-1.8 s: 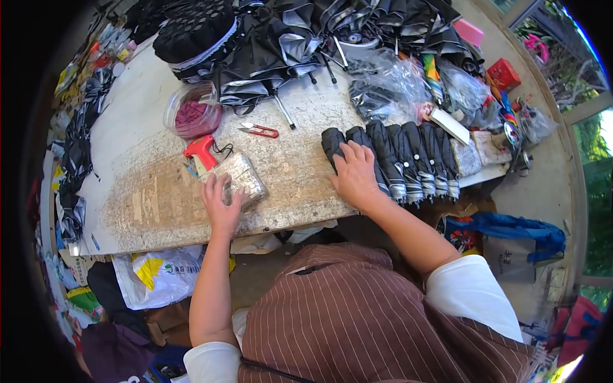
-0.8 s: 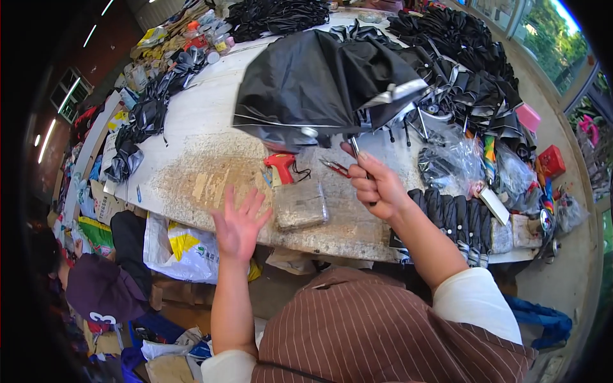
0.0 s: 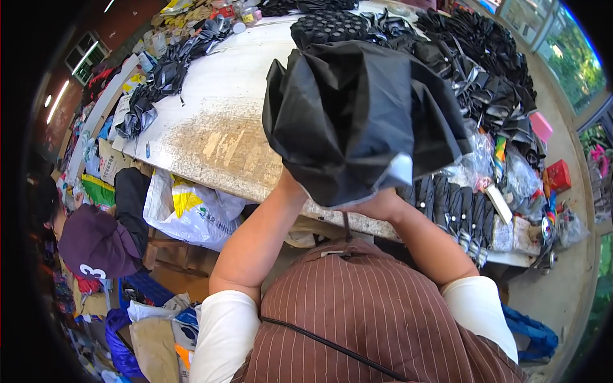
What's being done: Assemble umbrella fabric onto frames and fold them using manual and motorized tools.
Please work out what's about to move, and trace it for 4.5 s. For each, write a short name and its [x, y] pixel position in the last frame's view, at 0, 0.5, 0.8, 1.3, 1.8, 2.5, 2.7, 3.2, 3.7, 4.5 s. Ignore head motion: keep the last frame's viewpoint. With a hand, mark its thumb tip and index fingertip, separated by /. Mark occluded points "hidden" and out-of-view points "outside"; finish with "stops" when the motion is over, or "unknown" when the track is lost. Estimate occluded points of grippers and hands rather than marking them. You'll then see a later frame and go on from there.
black umbrella with silver lining: [356, 124] [348, 123] [363, 143] [367, 173] [393, 147] [351, 173] [382, 172] [343, 193] [332, 199] [342, 194]
left hand: [333, 139]/[318, 104] [324, 142]/[312, 114] [335, 164]/[328, 137] [347, 205]/[341, 189] [255, 188]/[286, 156] [378, 248]/[383, 217] [246, 192]/[328, 204] [299, 154]/[295, 157] [321, 179]/[339, 153] [263, 105]/[292, 126]
right hand: [332, 208]/[339, 177] [349, 203]/[337, 179] [358, 176]/[344, 170] [378, 202]/[376, 178] [405, 169]/[405, 150] [390, 183]/[392, 160] [403, 179]/[405, 159] [388, 187]/[387, 170] [380, 182]/[385, 165] [379, 158]/[358, 146]

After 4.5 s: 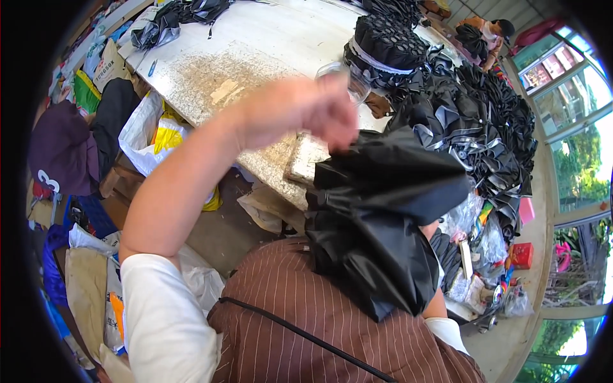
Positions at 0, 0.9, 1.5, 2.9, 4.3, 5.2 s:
black umbrella with silver lining: [383, 215] [428, 188] [421, 172] [332, 130] [319, 230] [339, 263]
left hand: [348, 90]/[358, 124] [347, 115]/[342, 112] [370, 170]/[367, 171] [250, 120]/[312, 89] [306, 259]/[313, 214] [316, 295]/[332, 289]
right hand: [414, 191]/[399, 171] [401, 225]/[400, 218] [414, 222]/[413, 225] [334, 211]/[323, 236] [356, 244]/[366, 239] [363, 260]/[366, 257]

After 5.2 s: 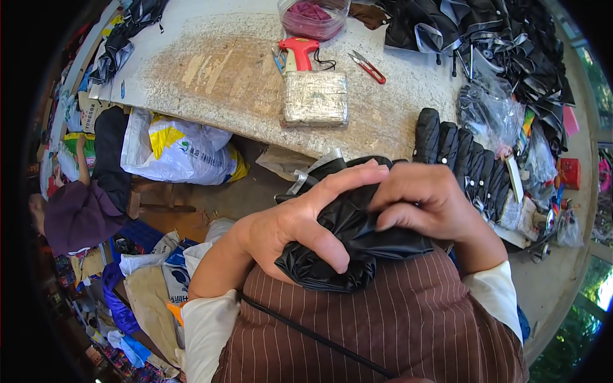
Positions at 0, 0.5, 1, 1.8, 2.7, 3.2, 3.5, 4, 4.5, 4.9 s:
black umbrella with silver lining: [347, 230] [348, 226] [329, 129] [350, 102] [301, 126] [376, 207] [371, 150] [335, 111] [315, 140] [323, 145]
left hand: [325, 274]/[339, 269] [317, 269]/[330, 258] [312, 85]/[274, 10] [368, 97]/outside [263, 97]/[266, 51] [437, 159]/outside [402, 63]/outside [334, 89]/[326, 51] [299, 125]/[267, 56] [320, 148]/[293, 73]
right hand: [378, 219]/[384, 212] [390, 222]/[420, 209] [301, 161]/[282, 113] [356, 223]/[342, 195] [394, 170]/[398, 170] [388, 253]/[357, 196] [352, 197]/[350, 155] [353, 168]/[362, 129] [391, 150]/[390, 149] [391, 141]/[399, 136]

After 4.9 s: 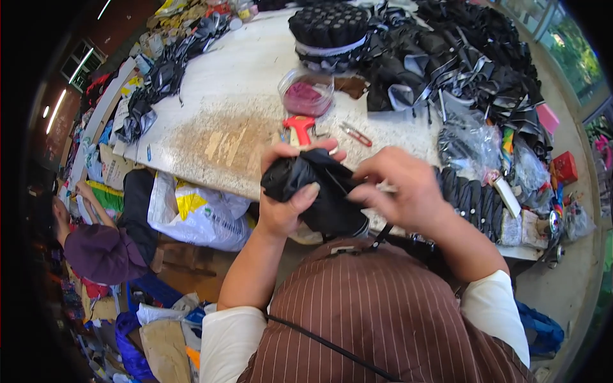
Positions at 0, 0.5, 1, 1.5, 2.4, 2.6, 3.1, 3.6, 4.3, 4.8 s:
black umbrella with silver lining: [316, 193] [346, 204] [306, 174] [329, 170] [329, 167] [329, 172] [365, 158] [360, 190] [333, 184] [331, 186]
left hand: [315, 196]/[294, 150] [317, 203]/[301, 160] [294, 151]/[263, 103] [324, 139]/[287, 86] [343, 181]/[326, 143] [334, 192]/[321, 147] [367, 154]/[360, 132] [336, 145]/[354, 151] [337, 157]/[334, 157] [339, 166]/[333, 166]
right hand: [360, 185]/[364, 180] [292, 125]/[312, 139] [347, 239]/[306, 212] [352, 217]/[348, 193] [408, 201]/[404, 216] [388, 180]/[388, 190] [352, 253]/[358, 267] [374, 162]/[366, 152] [356, 204]/[349, 188] [357, 215]/[344, 198]

